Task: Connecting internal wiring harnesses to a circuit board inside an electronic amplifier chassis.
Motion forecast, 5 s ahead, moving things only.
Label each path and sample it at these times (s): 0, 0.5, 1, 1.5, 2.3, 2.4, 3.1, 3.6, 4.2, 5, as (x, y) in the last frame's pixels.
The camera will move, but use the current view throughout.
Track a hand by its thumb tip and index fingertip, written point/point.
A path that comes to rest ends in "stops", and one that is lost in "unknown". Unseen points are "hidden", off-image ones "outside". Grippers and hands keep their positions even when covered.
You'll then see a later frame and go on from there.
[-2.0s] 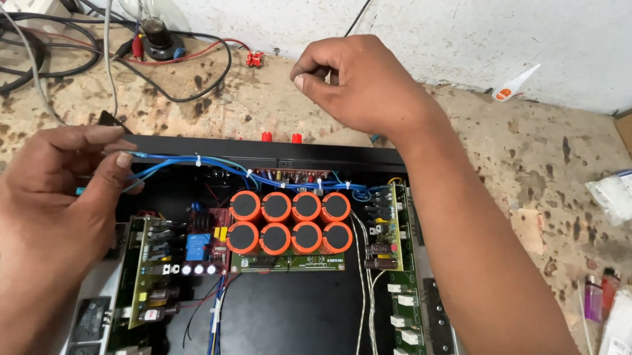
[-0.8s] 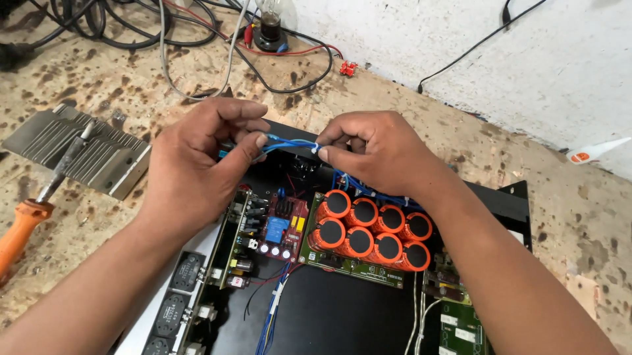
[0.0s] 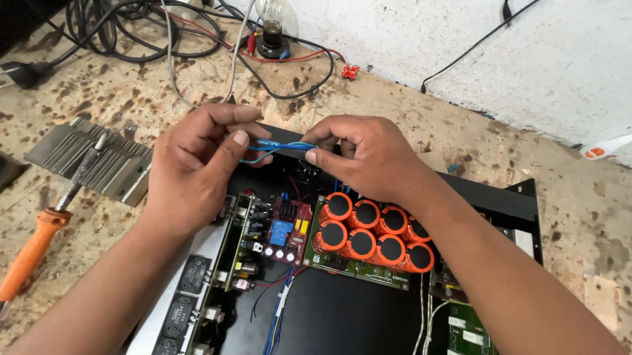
blue wiring harness: (298, 147) (310, 153) (302, 151) (309, 144) (303, 133) (305, 130) (322, 134) (314, 143) (289, 184) (296, 189)
circuit board with long aluminium heatsink: (193, 306) (193, 306) (193, 306) (193, 306) (193, 306) (193, 306) (193, 306) (193, 306) (199, 319) (190, 320)
left hand: (247, 134)/(255, 116) (248, 133)/(252, 112) (251, 133)/(253, 114) (253, 131)/(246, 112) (261, 132)/(258, 126) (268, 138)/(263, 129) (263, 141)/(266, 135) (241, 172)/(238, 158) (260, 220)/(249, 194) (247, 206)/(238, 199)
right hand: (311, 156)/(304, 146) (370, 98)/(350, 93) (290, 166)/(286, 136) (303, 144)/(292, 138) (314, 131)/(302, 126) (312, 129)/(301, 124) (300, 141)/(309, 137) (295, 148)/(301, 142) (300, 180)/(317, 188) (306, 191)/(301, 187)

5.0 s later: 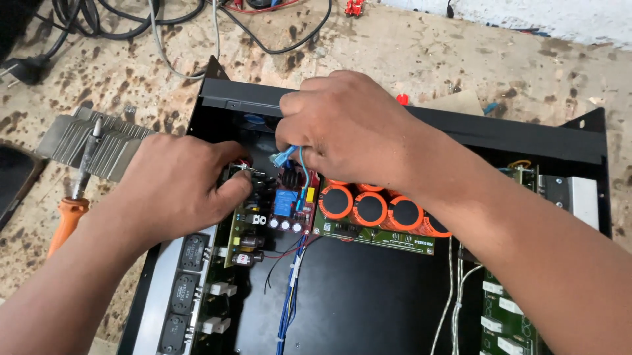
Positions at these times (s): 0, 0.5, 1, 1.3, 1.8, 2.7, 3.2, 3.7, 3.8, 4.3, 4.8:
blue wiring harness: (292, 151) (291, 162) (286, 168) (290, 161) (306, 175) (296, 203) (295, 207) (287, 215) (283, 218) (298, 169) (293, 180)
circuit board with long aluminium heatsink: (194, 293) (194, 294) (191, 283) (179, 282) (180, 282) (180, 283) (179, 282) (166, 276) stops
left hand: (241, 175)/(235, 169) (245, 184)/(222, 186) (226, 184)/(202, 181) (213, 196)/(197, 183) (209, 205)/(183, 188) (209, 205)/(170, 187) (208, 199)/(179, 189) (216, 167)/(171, 192) (216, 167)/(168, 190) (206, 159)/(179, 192) (187, 157)/(212, 190)
right hand: (304, 152)/(296, 148) (313, 151)/(311, 158) (304, 163)/(303, 162) (303, 156)/(294, 151) (284, 151)/(284, 168) (269, 169)/(283, 184) (255, 182)/(275, 185) (248, 186)/(252, 182) (247, 189)/(245, 180) (318, 180)/(262, 137) (302, 202)/(293, 173)

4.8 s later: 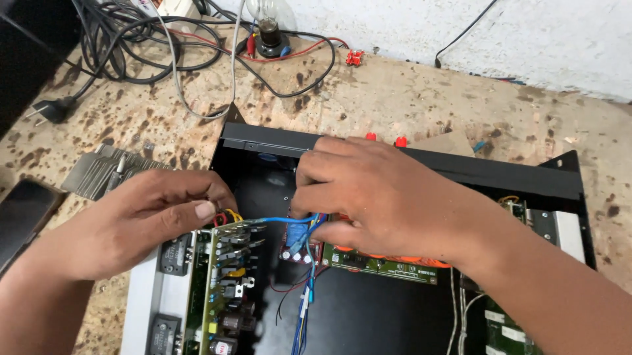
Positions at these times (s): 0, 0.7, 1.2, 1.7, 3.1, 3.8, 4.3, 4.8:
blue wiring harness: (308, 221) (309, 223) (264, 226) (271, 211) (366, 180) (297, 195) (285, 213) (300, 209)
circuit board with long aluminium heatsink: (188, 311) (194, 313) (194, 313) (198, 312) (186, 312) (190, 317) (187, 322) (185, 326)
left hand: (216, 202)/(233, 230) (208, 209)/(237, 219) (210, 214)/(235, 228) (207, 214)/(234, 223) (199, 214)/(227, 207) (208, 208)/(236, 215) (211, 210)/(237, 221) (214, 207)/(238, 220)
right hand: (316, 240)/(309, 215) (279, 250)/(265, 231) (276, 235)/(261, 225) (289, 220)/(260, 212) (295, 210)/(306, 240) (334, 198)/(286, 171) (330, 180)/(323, 198) (319, 202)/(331, 206)

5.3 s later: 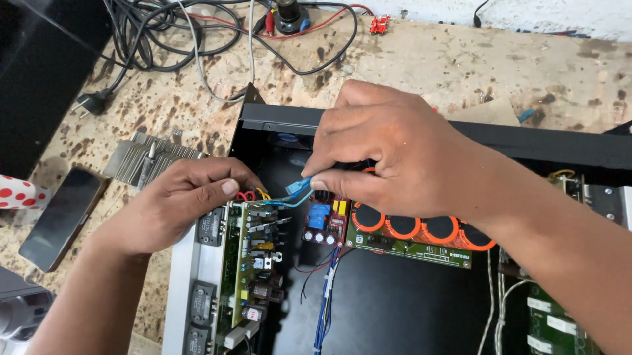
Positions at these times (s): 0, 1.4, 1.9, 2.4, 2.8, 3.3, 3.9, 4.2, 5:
blue wiring harness: (302, 187) (297, 200) (280, 204) (276, 204) (269, 207) (297, 197) (315, 190) (310, 194) (336, 173)
circuit board with long aluminium heatsink: (213, 298) (225, 296) (226, 295) (226, 296) (228, 299) (229, 296) stops
left hand: (237, 182)/(262, 198) (253, 182)/(260, 204) (252, 182)/(253, 205) (253, 183)/(240, 206) (248, 182)/(250, 205) (250, 187)/(269, 205) (253, 183)/(275, 202) (254, 183)/(272, 201) (250, 183)/(275, 196)
right hand: (313, 180)/(305, 177) (302, 198)/(310, 205) (290, 197)/(306, 209) (285, 204)/(296, 207) (281, 201)/(285, 205) (302, 199)/(292, 190) (334, 215)/(294, 176) (320, 220)/(287, 187) (341, 183)/(300, 163)

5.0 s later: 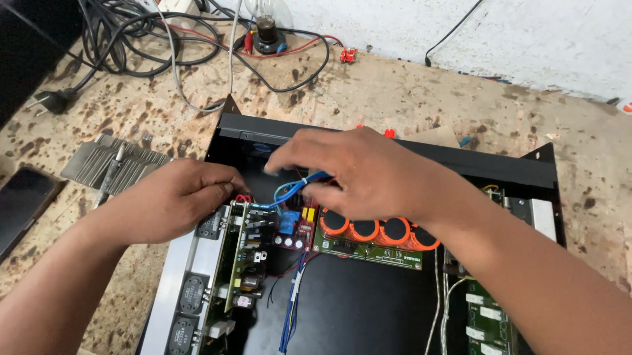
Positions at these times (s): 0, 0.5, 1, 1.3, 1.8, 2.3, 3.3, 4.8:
blue wiring harness: (308, 180) (409, 186) (272, 207) (284, 199) (284, 199) (289, 195) (264, 209) (279, 182)
circuit board with long aluminium heatsink: (200, 296) (203, 295) (197, 312) (197, 312) (195, 318) (194, 324) (212, 321) (217, 302)
left hand: (225, 188)/(248, 202) (226, 191)/(243, 206) (227, 193)/(230, 213) (233, 198)/(224, 215) (273, 216)/(260, 187) (281, 216)/(264, 199) outside outside
right hand: (312, 190)/(276, 170) (287, 235)/(278, 203) (287, 212)/(284, 198) (296, 196)/(268, 198) (278, 172)/(283, 182) (281, 176)/(280, 183) (253, 218)/(231, 193) (281, 188)/(248, 168)

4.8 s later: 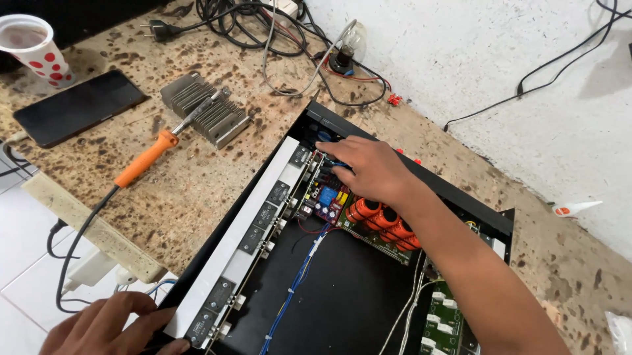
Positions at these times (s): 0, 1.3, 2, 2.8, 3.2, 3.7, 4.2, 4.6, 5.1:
blue wiring harness: (338, 165) (364, 146) (354, 155) (351, 151) (354, 147) (354, 151) (354, 151) (354, 151) (385, 167)
circuit board with long aluminium heatsink: (247, 240) (249, 213) (245, 216) (242, 220) (243, 215) (236, 210) (246, 216) (274, 178) (274, 178)
left hand: (189, 338)/(174, 314) (186, 303)/(176, 263) (183, 296)/(168, 270) (185, 303)/(170, 287) (184, 301)/(169, 278) (226, 270)/(221, 248) (184, 302)/(173, 276) (277, 237)/(276, 208) (351, 163)/(348, 150)
right hand: (337, 169)/(319, 145) (377, 148)/(363, 138) (367, 156)/(360, 155) (368, 152)/(358, 155) (361, 149)/(349, 139) (322, 155)/(326, 127) (359, 135)/(345, 118) (395, 159)/(392, 159) (398, 176)/(393, 174)

